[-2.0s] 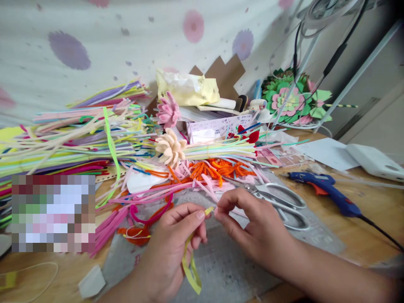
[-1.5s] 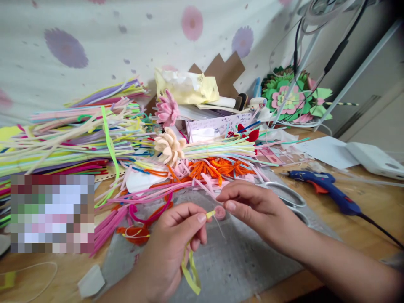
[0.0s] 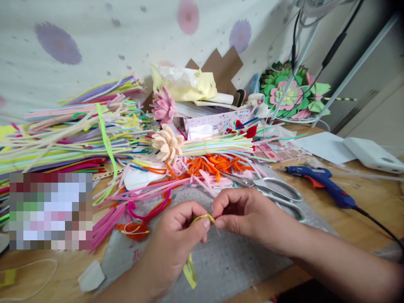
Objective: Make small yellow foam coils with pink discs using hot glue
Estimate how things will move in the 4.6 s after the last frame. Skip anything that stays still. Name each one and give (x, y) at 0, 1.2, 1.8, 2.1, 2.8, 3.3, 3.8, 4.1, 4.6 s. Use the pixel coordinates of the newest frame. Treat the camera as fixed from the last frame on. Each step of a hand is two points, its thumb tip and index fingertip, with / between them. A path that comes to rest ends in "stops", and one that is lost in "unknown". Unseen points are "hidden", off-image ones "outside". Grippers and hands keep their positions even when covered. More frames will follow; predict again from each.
yellow foam strip with white string: (202, 218) (202, 219) (203, 223) (211, 218) (210, 216) (211, 220) (211, 226) (213, 229) (209, 230)
left hand: (208, 219)/(208, 232) (208, 219)/(206, 234) (213, 224)/(213, 228) (208, 220)/(212, 230) (206, 216)/(209, 229) (211, 225)/(215, 228) (218, 233)/(218, 232) (222, 237)/(220, 240) (218, 238)/(214, 239)
right hand: (208, 229)/(217, 222) (215, 216)/(211, 219) (216, 215)/(217, 219) (218, 216)/(216, 221) (216, 212)/(215, 222) (214, 216)/(218, 220) (209, 219)/(214, 216) (208, 225)/(211, 219) (214, 232)/(210, 216)

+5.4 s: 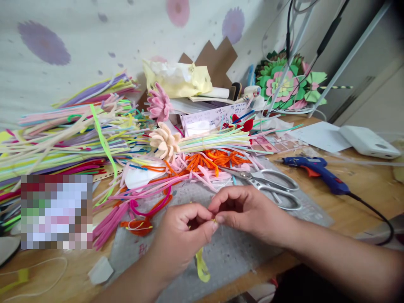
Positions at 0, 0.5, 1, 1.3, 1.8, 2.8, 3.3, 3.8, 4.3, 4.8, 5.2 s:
yellow foam strip with white string: (213, 221) (214, 212) (214, 212) (212, 209) (215, 214) (217, 214) (216, 219) (217, 212) stops
left hand: (217, 222)/(216, 232) (211, 214)/(215, 228) (211, 211)/(211, 233) (208, 212)/(209, 233) (211, 214)/(211, 233) (213, 214)/(213, 234) (214, 218)/(217, 234) (211, 212)/(212, 231) stops
right hand: (213, 221)/(212, 215) (218, 206)/(214, 212) (215, 211)/(209, 211) (217, 207)/(213, 214) (215, 210)/(219, 215) (219, 214)/(221, 218) (212, 222)/(223, 220) (219, 210)/(214, 213) (216, 215)/(221, 217) (222, 201)/(226, 218) (216, 211)/(218, 220)

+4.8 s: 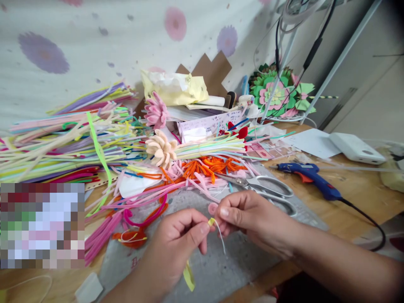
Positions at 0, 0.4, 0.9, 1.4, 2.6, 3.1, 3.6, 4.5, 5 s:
yellow foam strip with white string: (211, 222) (211, 222) (210, 223) (209, 226) (204, 210) (199, 207) (192, 202) (194, 206) (195, 206)
blue hot glue gun: (310, 173) (310, 173) (310, 173) (310, 173) (314, 171) (316, 172) (261, 198) (258, 218) (259, 217)
left hand: (207, 223)/(208, 243) (207, 222)/(208, 242) (208, 226)/(208, 246) (209, 226)/(208, 248) (203, 211)/(200, 223) (199, 206)/(201, 216) (190, 203)/(193, 207) (191, 205)/(195, 210) (191, 205)/(195, 210)
right hand: (217, 211)/(221, 227) (211, 220)/(214, 230) (211, 222)/(215, 225) (206, 228)/(218, 226) (314, 176)/(320, 181) (306, 181)/(302, 186) (255, 224)/(245, 219) (252, 239)/(239, 212) (249, 234)/(239, 212)

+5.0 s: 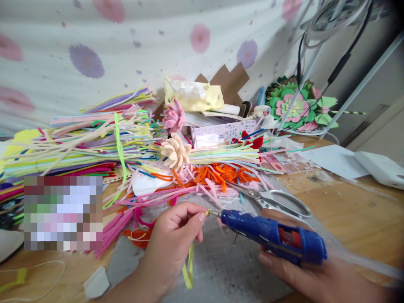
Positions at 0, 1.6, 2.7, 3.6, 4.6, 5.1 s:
yellow foam strip with white string: (207, 213) (214, 218) (218, 226) stops
blue hot glue gun: (278, 236) (348, 202) stops
left hand: (203, 212)/(207, 218) (209, 216)/(213, 222) (215, 223)/(220, 235) (215, 224)/(218, 236) (216, 225)/(217, 235) (217, 224)/(217, 238)
right hand: (264, 252)/(252, 226) (331, 189)/(324, 187) (216, 227)/(218, 232) (217, 229)/(224, 229) (229, 206)/(221, 208) (221, 225)/(220, 226)

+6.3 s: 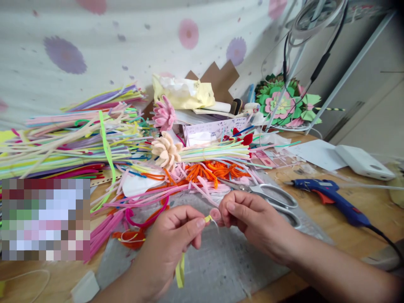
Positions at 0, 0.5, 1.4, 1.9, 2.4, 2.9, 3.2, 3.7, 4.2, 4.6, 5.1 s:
right hand: (223, 202)/(227, 218) (226, 216)/(227, 213) (203, 228)/(214, 223) (211, 213)/(206, 216) (213, 210)/(217, 222) (227, 230)/(229, 235) (223, 212)/(219, 222) (211, 222)/(206, 217) (208, 215)/(211, 220) (204, 220)/(214, 222) (211, 219)/(210, 220)

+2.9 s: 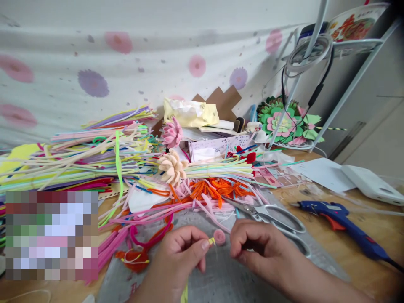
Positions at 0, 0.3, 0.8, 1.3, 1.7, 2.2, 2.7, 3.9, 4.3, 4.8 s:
yellow foam strip with white string: (211, 242) (216, 247) (214, 240) (214, 241) (214, 243) (216, 243) (215, 246) (219, 250) (217, 247) (212, 239)
left hand: (212, 237)/(211, 251) (214, 245)/(214, 257) (211, 241)/(212, 251) (212, 240)/(213, 251) (212, 244)/(214, 258) (213, 244)/(213, 258) (213, 246)/(214, 262) (217, 249)/(217, 256) (216, 251)/(216, 257) (211, 239)/(211, 247)
right hand: (233, 255)/(235, 261) (228, 235)/(225, 246) (217, 245)/(212, 239) (214, 237)/(217, 243) (211, 244)/(220, 246) (217, 242)/(215, 243) (213, 241)/(219, 248) (221, 235)/(225, 254) (217, 239)/(221, 249) (272, 248)/(265, 251)

